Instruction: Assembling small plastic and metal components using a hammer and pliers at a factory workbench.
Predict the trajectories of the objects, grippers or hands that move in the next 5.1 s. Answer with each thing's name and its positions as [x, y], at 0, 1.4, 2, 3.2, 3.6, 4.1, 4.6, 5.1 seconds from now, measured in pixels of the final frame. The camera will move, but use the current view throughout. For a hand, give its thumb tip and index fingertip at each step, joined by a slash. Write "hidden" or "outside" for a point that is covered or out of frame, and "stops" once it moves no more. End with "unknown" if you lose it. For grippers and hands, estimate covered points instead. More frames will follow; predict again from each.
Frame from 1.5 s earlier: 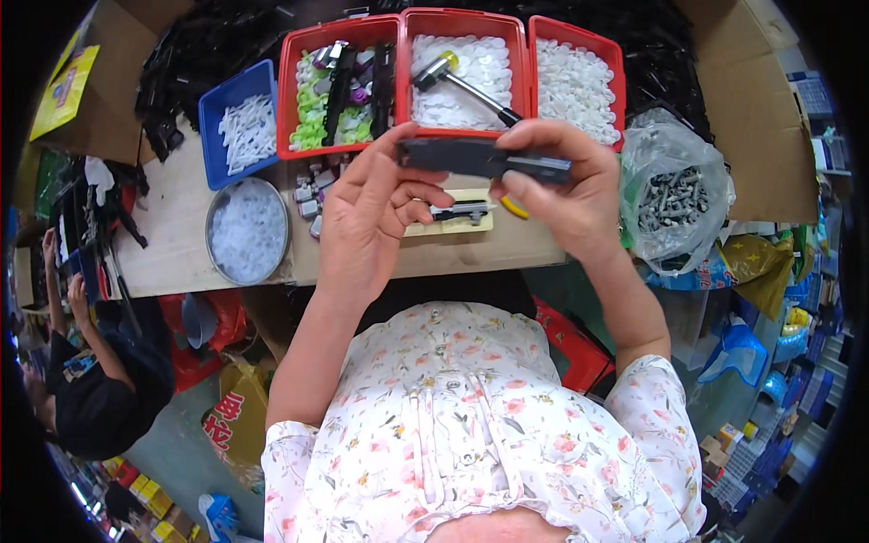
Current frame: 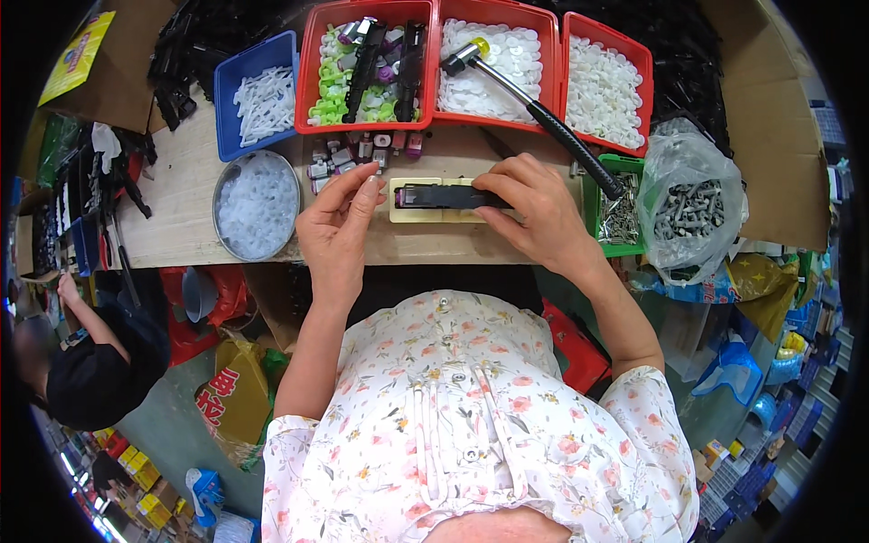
hammer with yellow tip and black grip: [527, 102] [527, 102] [527, 102] [530, 103] [572, 136] [560, 248] [577, 246] [558, 244]
black plastic housing cover: [449, 197] [495, 168] [451, 197] [462, 198] [461, 196] [468, 193] [465, 194] [448, 192]
right hand: [485, 212]/[483, 185] [514, 197]/[521, 168] [487, 215]/[486, 184] [531, 130]/[541, 105] [583, 180]/[596, 157] [569, 266]/[574, 237] [574, 270]/[577, 234] [563, 265]/[563, 234]

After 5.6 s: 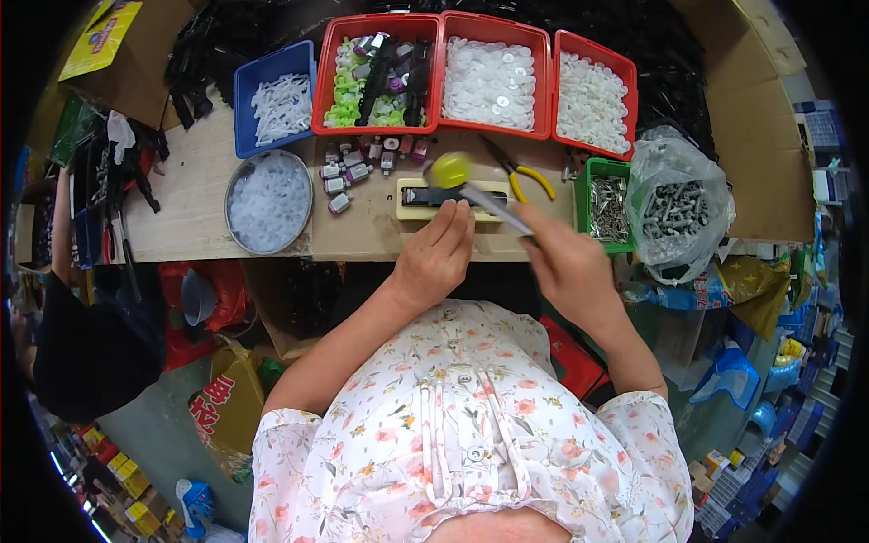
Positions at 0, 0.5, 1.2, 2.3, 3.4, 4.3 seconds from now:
hammer with yellow tip and black grip: [521, 227] [541, 220] [544, 247] [531, 86] [520, 108] [520, 108]
yellow-handled pliers: [515, 170] [515, 170] [515, 170] [515, 170] [528, 187] [530, 203]
black plastic housing cover: [449, 197] [457, 197] [459, 197] [470, 187] [431, 211] [441, 202]
black housing base with motor and gears: hidden hidden hidden [478, 191] [428, 207] [447, 198]
left hand: [465, 234]/[469, 216] [447, 227]/[453, 206] [455, 220]/[457, 199] [464, 198]/[468, 174] [444, 183]/[448, 164] [471, 203]/[466, 187]
right hand: [533, 243]/[527, 205] [537, 238]/[526, 203] [552, 268]/[547, 231] [552, 119]/[553, 97] [524, 196]/[531, 192] [530, 237]/[512, 222]

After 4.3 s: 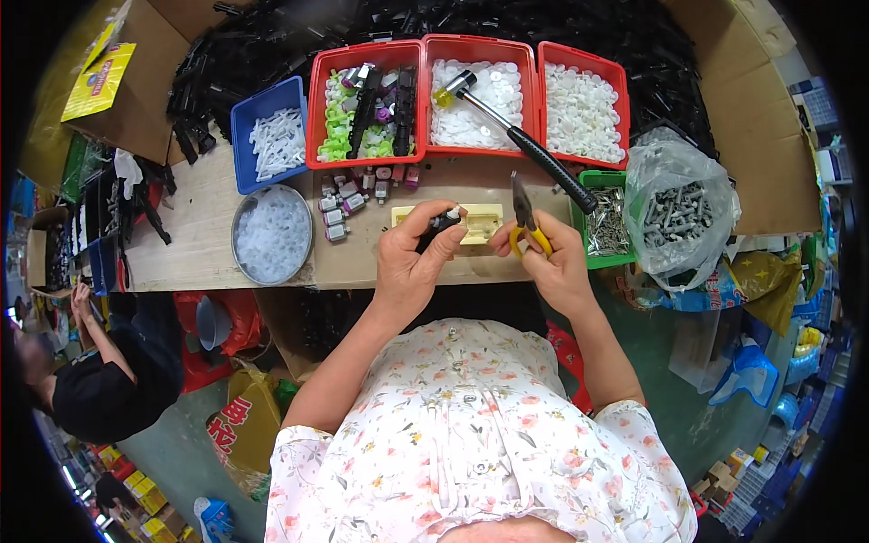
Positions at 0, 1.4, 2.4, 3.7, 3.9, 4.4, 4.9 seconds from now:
yellow-handled pliers: [525, 224] [461, 291] [498, 191] [496, 182] stops
black plastic housing cover: [434, 229] [378, 335] hidden hidden hidden hidden hidden
black housing base with motor and gears: [440, 225] [381, 332] hidden hidden hidden hidden hidden
long black plastic housing half: [364, 111] [364, 111] [366, 97] [437, 224] stops
small silver motor with purple cap: hidden hidden hidden [359, 234] [355, 237] [415, 224] [415, 224]
left hand: [463, 229]/[459, 212] [398, 323]/[413, 330] [368, 122]/[358, 97] [358, 249]/[355, 228] [356, 247]/[355, 226] [402, 239]/[415, 219] [409, 249]/[412, 222]
right hand: [527, 257]/[508, 244] [483, 293]/[483, 290] [508, 220]/[500, 186] [470, 243]/[456, 229] [473, 241]/[458, 229] [461, 236]/[448, 226] [461, 237]/[447, 225]

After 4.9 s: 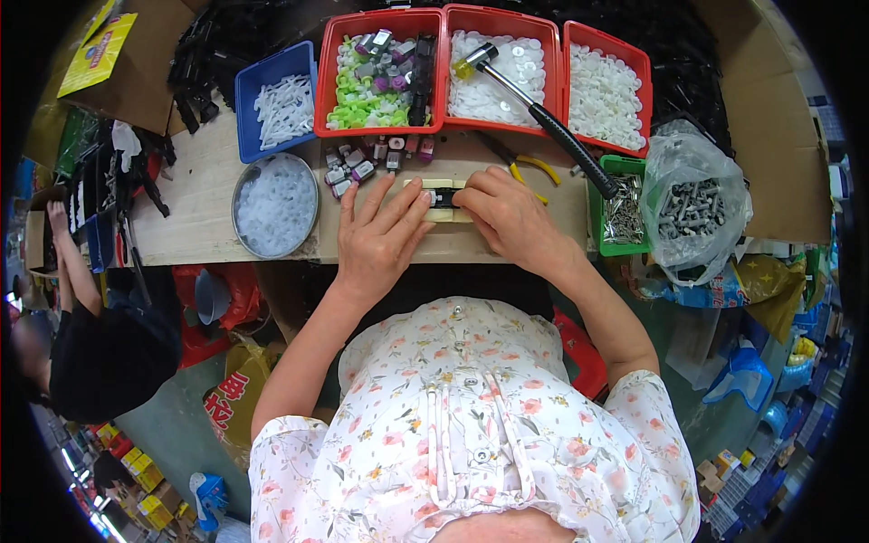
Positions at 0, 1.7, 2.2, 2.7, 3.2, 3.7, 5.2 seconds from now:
small white plastic gear: hidden hidden hidden hidden [457, 182] [468, 204] [465, 208]
left hand: [420, 224]/[424, 196] [419, 226]/[418, 193] [404, 171]/[403, 148] [380, 113]/[378, 101] [440, 182]/[445, 171] [457, 207]/[458, 196] [455, 215]/[459, 212]
right hand: [474, 215]/[461, 201] [444, 211]/[448, 195] [625, 207]/[629, 203] [626, 202]/[628, 198] [500, 211]/[507, 204] [484, 223]/[496, 224] [477, 218]/[479, 202]

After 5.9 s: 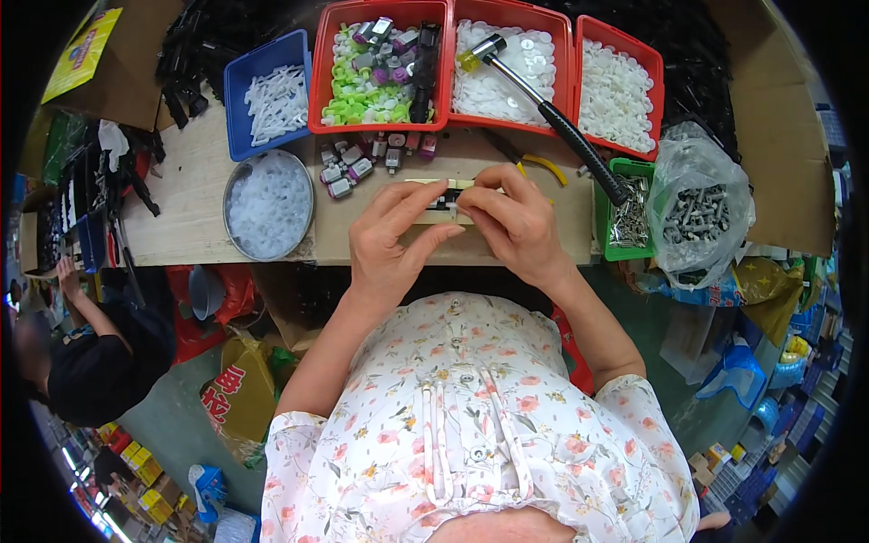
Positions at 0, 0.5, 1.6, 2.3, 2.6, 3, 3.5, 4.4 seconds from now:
small white plastic gear: [452, 206] [435, 200] [446, 199] [446, 199] [446, 199] hidden hidden hidden
flat white plastic gear: hidden hidden hidden hidden hidden [524, 156] [517, 166] [471, 201]
thin metal axle pin: hidden hidden hidden hidden [649, 186] [534, 161] [520, 163] [472, 195]
left hand: [450, 228]/[446, 191] [434, 226]/[443, 205] [493, 116]/[485, 107] [463, 93]/[467, 86] [483, 82]/[484, 77] [517, 146]/[522, 145] [507, 167]/[513, 156] [467, 219]/[465, 183]
right hand: [469, 211]/[466, 200] [464, 203]/[460, 189] [621, 206]/[625, 197] [634, 198]/[639, 193] [647, 192]/[649, 187] [544, 165]/[548, 156] [523, 184]/[527, 172] [485, 211]/[487, 200]

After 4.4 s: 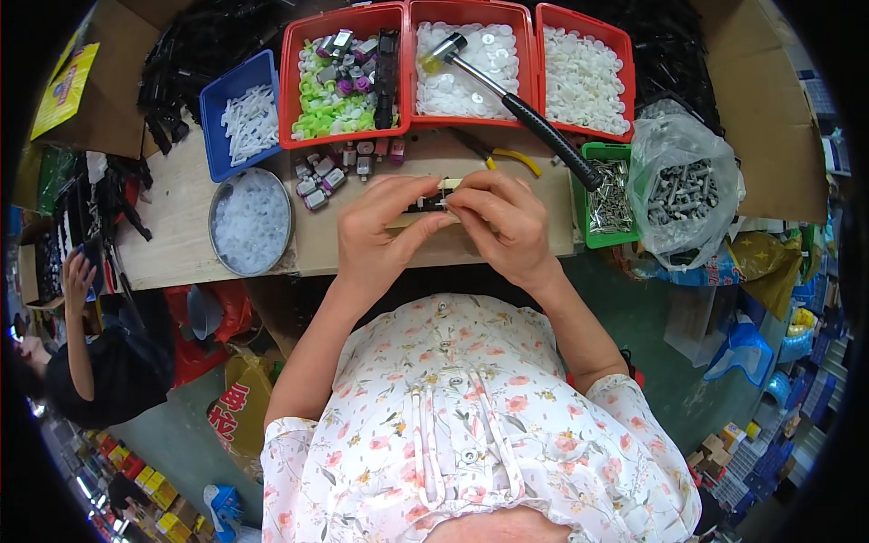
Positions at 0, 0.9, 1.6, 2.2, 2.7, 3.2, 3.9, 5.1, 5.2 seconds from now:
white plastic gear with hub: hidden hidden hidden hidden [565, 104] [506, 173] [497, 177] [476, 205] [471, 206]
thin metal axle pin: hidden hidden hidden hidden hidden [526, 191] [509, 184] [479, 210] [475, 213]
left hand: [440, 219]/[435, 183] [420, 236]/[429, 212] [417, 236]/[429, 210] [553, 86]/[555, 86] [559, 109]/[550, 99] [498, 177]/[497, 165] [487, 186]/[483, 165] [481, 226]/[477, 188] [474, 230]/[470, 192]
right hand: [458, 209]/[457, 198] [449, 210]/[441, 194] [496, 206]/[485, 182] [600, 191]/[603, 184] [608, 189]/[612, 187] [535, 199]/[541, 187] [522, 197]/[525, 189] [487, 213]/[491, 201] [483, 215]/[484, 203]

